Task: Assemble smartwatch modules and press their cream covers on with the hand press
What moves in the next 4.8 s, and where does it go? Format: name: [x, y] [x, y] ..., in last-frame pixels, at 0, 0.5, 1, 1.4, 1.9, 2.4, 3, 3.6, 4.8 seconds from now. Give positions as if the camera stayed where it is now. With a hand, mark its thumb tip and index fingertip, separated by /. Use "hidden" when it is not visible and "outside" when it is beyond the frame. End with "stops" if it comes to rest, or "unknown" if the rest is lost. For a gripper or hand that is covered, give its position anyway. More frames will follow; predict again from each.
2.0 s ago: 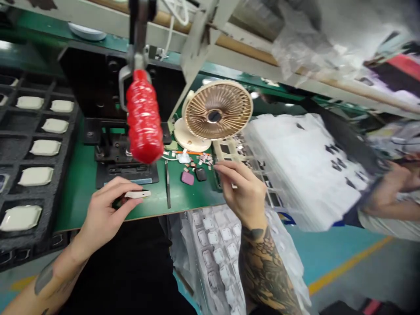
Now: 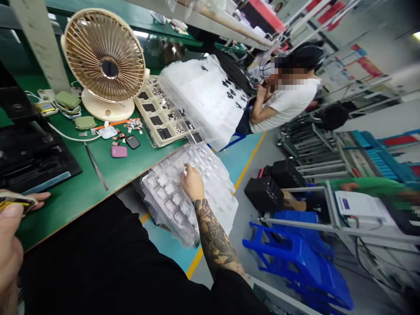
smartwatch module with cream cover: hidden hidden hidden hidden hidden outside outside [26, 172] outside
smartwatch module: hidden hidden [29, 189] [29, 192] [11, 203] [33, 194] [14, 217] [21, 164] hidden
cream watch cover: hidden [192, 166] [33, 186] [27, 189] [9, 200] [32, 193] [14, 217] hidden hidden
right hand: [181, 173]/[181, 166] [191, 166]/[190, 160] [48, 191]/[6, 186] [45, 189]/[30, 181] [8, 193]/[14, 182] unknown

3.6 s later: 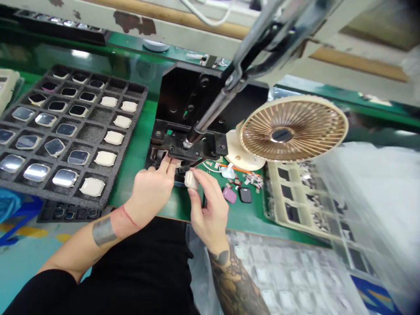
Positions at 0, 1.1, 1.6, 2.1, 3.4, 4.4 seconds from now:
black tweezers: [206, 193] [206, 193] [206, 193] [228, 212] [213, 198] [205, 198]
smartwatch module with cream cover: [191, 180] [106, 113] stops
smartwatch module: [78, 157] [78, 157] [117, 175] [158, 194] [170, 183] [173, 192]
left hand: [167, 173]/[175, 159] [103, 111]/[105, 108] unknown

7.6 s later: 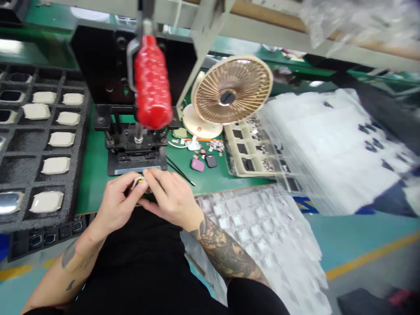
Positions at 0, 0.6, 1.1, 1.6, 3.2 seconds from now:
smartwatch module: [140, 182] [138, 179] [136, 177] [138, 173] [136, 191]
cream watch cover: hidden hidden [254, 213] [149, 172] [136, 190]
right hand: [138, 196]/[141, 170] [235, 219]/[236, 212] [255, 217]/[252, 208] [157, 180]/[150, 168] [154, 162]/[136, 147]

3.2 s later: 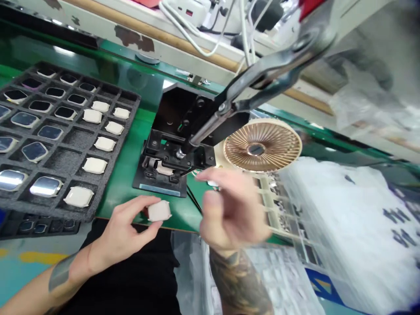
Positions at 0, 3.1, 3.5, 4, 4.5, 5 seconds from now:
black tweezers: [194, 200] [228, 212] [218, 207] [196, 210] [197, 204] [207, 209]
smartwatch module: [45, 186] hidden hidden [161, 195] [161, 197] [159, 187]
right hand: [193, 194]/[189, 179] [217, 208]/[215, 199] [209, 204]/[209, 202] [182, 203]/[184, 199] [187, 205]/[186, 202] [195, 209]/[195, 206]

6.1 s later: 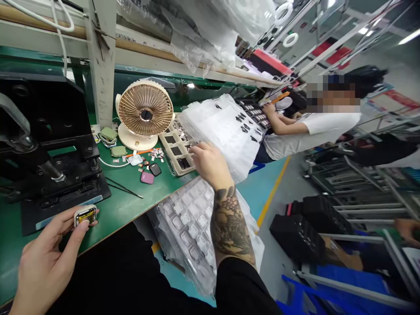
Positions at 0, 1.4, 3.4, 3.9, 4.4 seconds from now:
right hand: [192, 156]/[185, 156] [177, 159]/[174, 154] [206, 190]/[209, 187] unknown

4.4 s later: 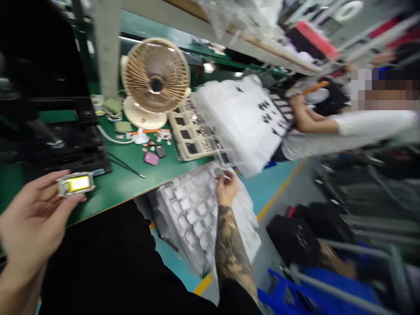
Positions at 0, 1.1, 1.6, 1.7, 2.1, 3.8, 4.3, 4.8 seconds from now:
press lever with red handle: [5, 98] [5, 98] [5, 98] [98, 67] hidden hidden hidden [77, 64]
smartwatch module: hidden hidden hidden hidden [46, 155] outside outside outside
smartwatch module: hidden [46, 188] [37, 190] [46, 192] [42, 207] [2, 165] hidden hidden
cream watch cover: hidden hidden hidden hidden [46, 155] outside outside outside
cream watch cover: [223, 175] [45, 185] [36, 188] [46, 192] [41, 206] [2, 165] hidden hidden
right hand: [222, 170]/[224, 172] [87, 185]/[79, 175] unknown

